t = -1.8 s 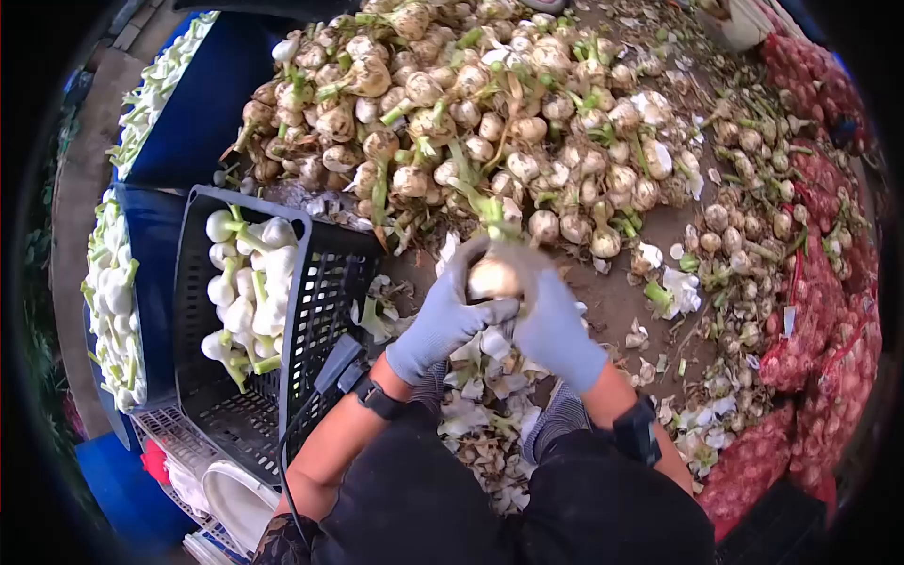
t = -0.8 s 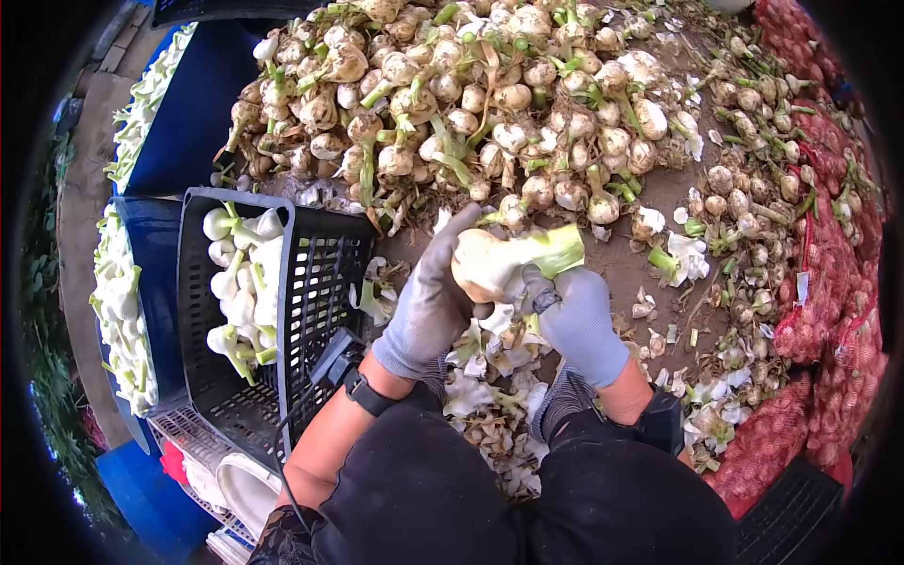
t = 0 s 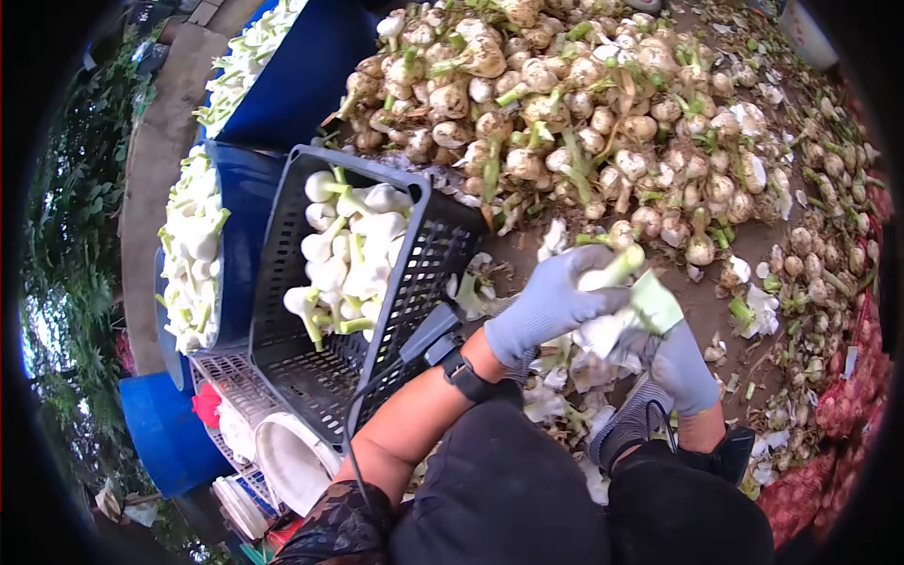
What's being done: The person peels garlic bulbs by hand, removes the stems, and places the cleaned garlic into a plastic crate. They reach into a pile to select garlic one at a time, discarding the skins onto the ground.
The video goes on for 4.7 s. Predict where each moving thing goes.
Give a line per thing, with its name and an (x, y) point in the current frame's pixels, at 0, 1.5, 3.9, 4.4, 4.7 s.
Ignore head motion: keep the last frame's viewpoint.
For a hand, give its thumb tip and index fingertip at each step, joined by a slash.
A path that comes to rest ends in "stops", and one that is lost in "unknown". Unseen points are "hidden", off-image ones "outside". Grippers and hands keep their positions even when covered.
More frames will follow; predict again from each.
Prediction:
left hand: (622, 294)/(611, 264) (644, 323)/(649, 273) (640, 331)/(653, 268) (627, 340)/(632, 266) (623, 305)/(624, 261)
right hand: (630, 327)/(621, 302) (656, 286)/(641, 312) (650, 309)/(654, 286) (635, 318)/(626, 316) (645, 319)/(628, 294)

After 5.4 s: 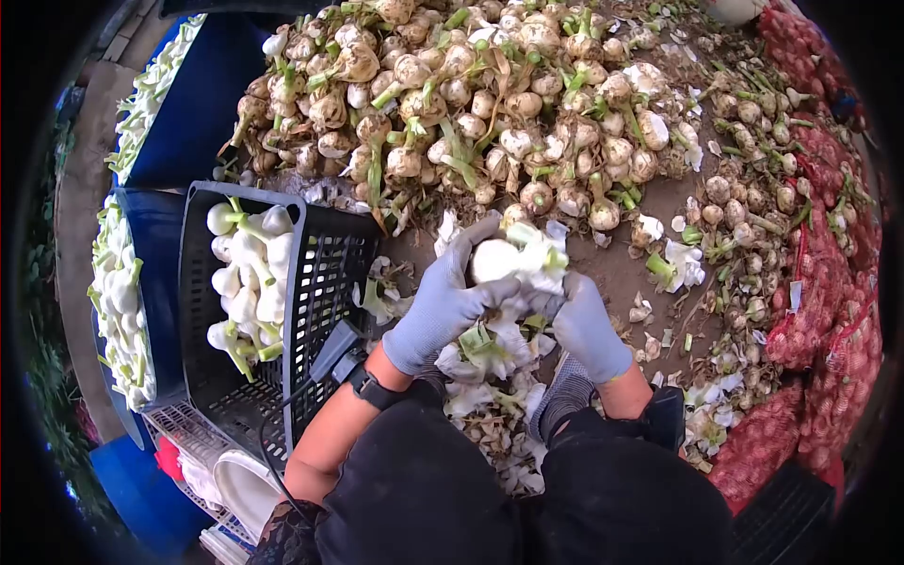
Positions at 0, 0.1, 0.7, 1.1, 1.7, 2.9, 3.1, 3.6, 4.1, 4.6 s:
garlic bulb with long stem: (496, 263) (489, 274) (501, 290) (499, 312) (502, 301) (503, 415) (498, 409) (483, 276) (490, 255) (489, 251)
left hand: (506, 265)/(500, 231) (511, 289)/(501, 243) (511, 320)/(517, 260) (503, 340)/(514, 291) (458, 263)/(482, 247) (393, 363)/(394, 350) (401, 344)/(400, 327) (475, 255)/(495, 240) (469, 245)/(494, 257) (487, 262)/(505, 259)
right hand: (524, 292)/(518, 278) (534, 292)/(528, 274) (571, 300)/(573, 256) (629, 261)/(635, 240) (585, 278)/(580, 276) (531, 397)/(498, 391) (526, 393)/(506, 394) (540, 266)/(530, 244) (533, 268)/(532, 254) (528, 261)/(536, 256)

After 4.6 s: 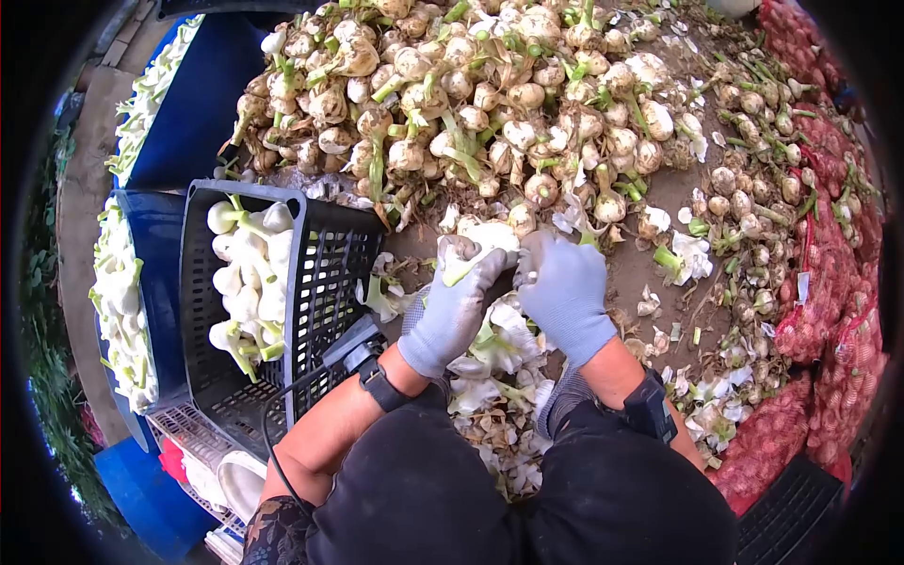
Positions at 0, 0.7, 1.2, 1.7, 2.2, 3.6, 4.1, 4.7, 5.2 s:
garlic bulb with pale stem: hidden hidden hidden (495, 264) (484, 288) (504, 281) (483, 273) (488, 262) (505, 296)
left hand: (492, 254)/(511, 251) (499, 270)/(483, 262) (282, 309)/(253, 272) (485, 277)/(485, 252) (499, 291)/(485, 265) (510, 310)/(504, 241) (467, 270)/(495, 247) (474, 265)/(488, 262) (490, 272)/(501, 268)
right hand: (535, 253)/(542, 248) (541, 259)/(541, 243) (498, 287)/(500, 282) (553, 303)/(545, 289) (529, 279)/(516, 272) (535, 270)/(528, 283) (529, 289)/(537, 282) (510, 306)/(498, 289) (562, 289)/(564, 277)

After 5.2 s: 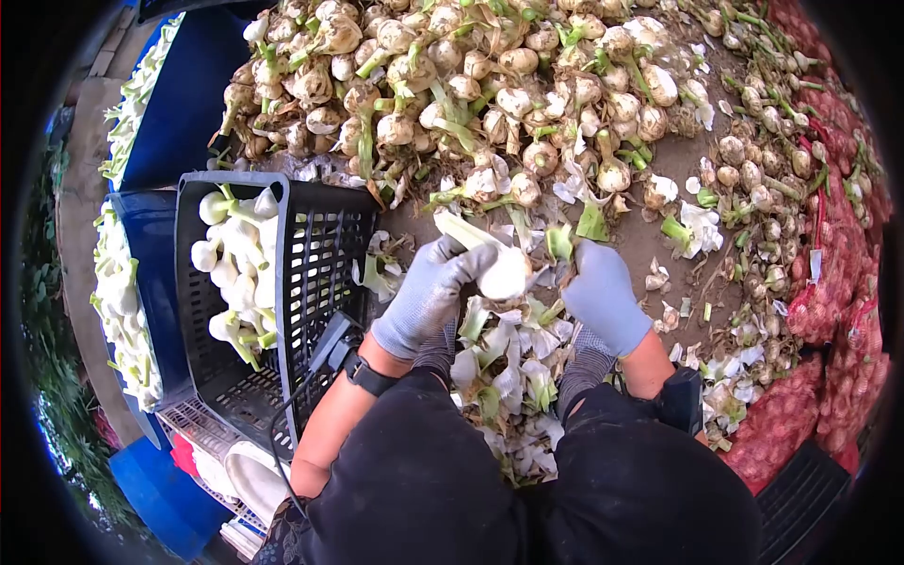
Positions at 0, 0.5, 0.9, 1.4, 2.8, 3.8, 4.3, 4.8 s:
garlic bulb with pale stem: (501, 271) (485, 248) (473, 234) (486, 238) hidden hidden hidden hidden
small garlic bulb with thin stem: hidden hidden hidden hidden (510, 248) (485, 252) (393, 194) hidden
small garlic bulb with green stem: (524, 189) (524, 189) (524, 189) (524, 189) (524, 189) (524, 189) (524, 189) (492, 188)
left hand: (483, 247)/(497, 241) (455, 227)/(475, 218) (450, 215)/(471, 216) (484, 237)/(487, 251) (523, 273)/(520, 218) (493, 240)/(502, 226) (353, 191)/(379, 164) (406, 151)/(422, 133)
right hand: (564, 263)/(567, 249) (544, 301)/(567, 294) (490, 266)/(504, 240) (518, 247)/(522, 237) (535, 235)/(527, 259) (503, 265)/(492, 252) (556, 340)/(560, 334) (523, 205)/(513, 190)

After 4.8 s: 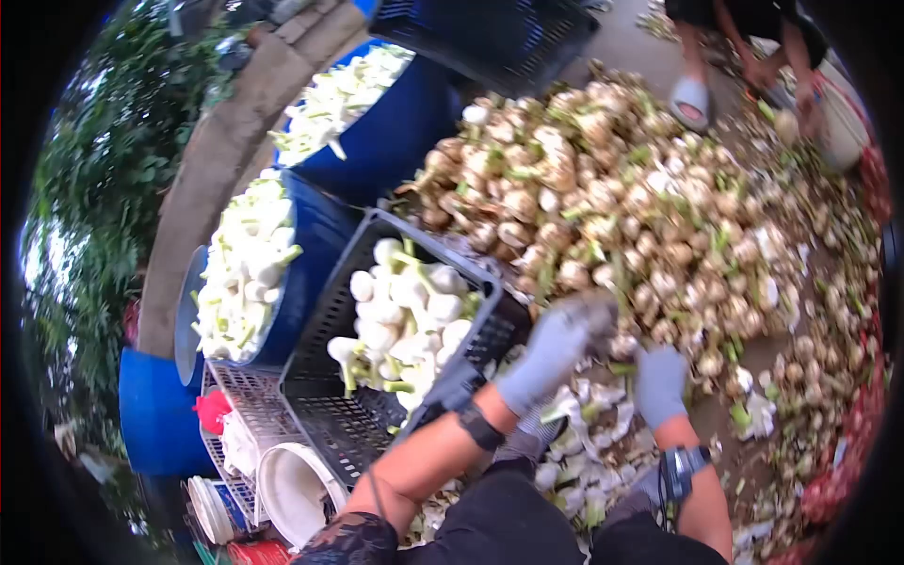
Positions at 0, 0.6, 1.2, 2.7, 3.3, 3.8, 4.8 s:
small garlic bulb with green stem: (623, 346) (628, 395) (627, 389) hidden hidden hidden hidden
dirty garlic bulb with green stem: (624, 345) (624, 345) (624, 345) (599, 334) (620, 396) (623, 383) (594, 347)
left hand: (607, 314)/(614, 301) (628, 420)/(642, 370) (633, 390)/(641, 371) (604, 335)/(610, 319) (621, 422)/(636, 371) (629, 394)/(634, 381) (572, 333)/(593, 333)
right hand: (642, 367)/(638, 353) (644, 388)/(634, 391) (637, 398)/(633, 391) (613, 355)/(607, 341) (645, 386)/(633, 414) (639, 400)/(638, 394) (625, 483)/(628, 477)

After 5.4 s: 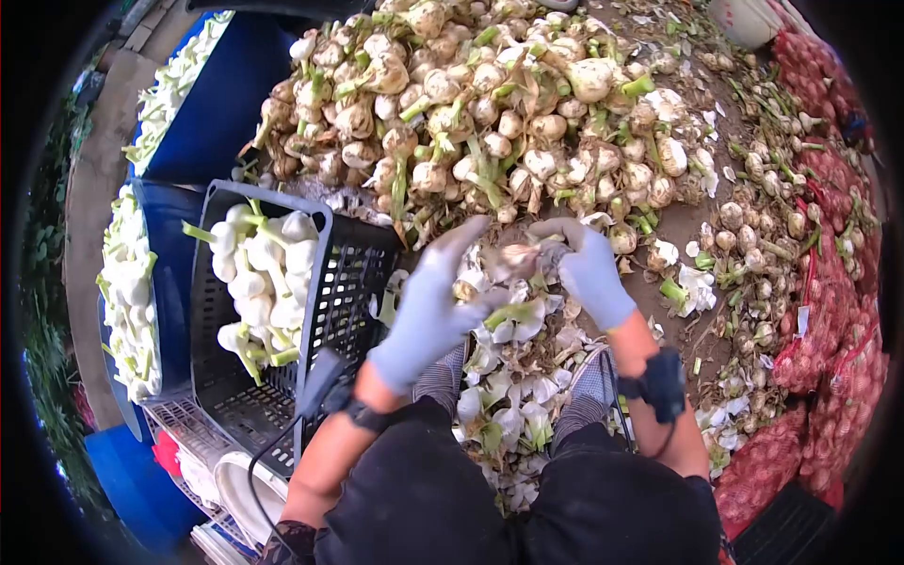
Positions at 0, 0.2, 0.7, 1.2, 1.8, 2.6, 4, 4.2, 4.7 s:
pinkish garlic bulb: (514, 260) (515, 271) (519, 280) (513, 282) (507, 280) (346, 146) hidden hidden hidden
slim garlic bulb with green stem: hidden hidden hidden hidden hidden hidden (546, 295) (534, 290) (513, 280)
left hand: (488, 285)/(482, 232) (531, 301)/(522, 247) (527, 308)/(525, 255) (494, 258)/(533, 260) (509, 271)/(511, 238) (324, 157)/(350, 135) (557, 316)/(554, 272) (521, 270)/(551, 272) (526, 272)/(522, 248)
right hand: (547, 249)/(535, 231) (546, 275)/(535, 255) (542, 274)/(529, 299) (546, 297)/(558, 286) (523, 319)/(519, 305) (543, 331)/(528, 306) (572, 293)/(558, 305) (561, 300)/(568, 298) (553, 303)/(547, 298)

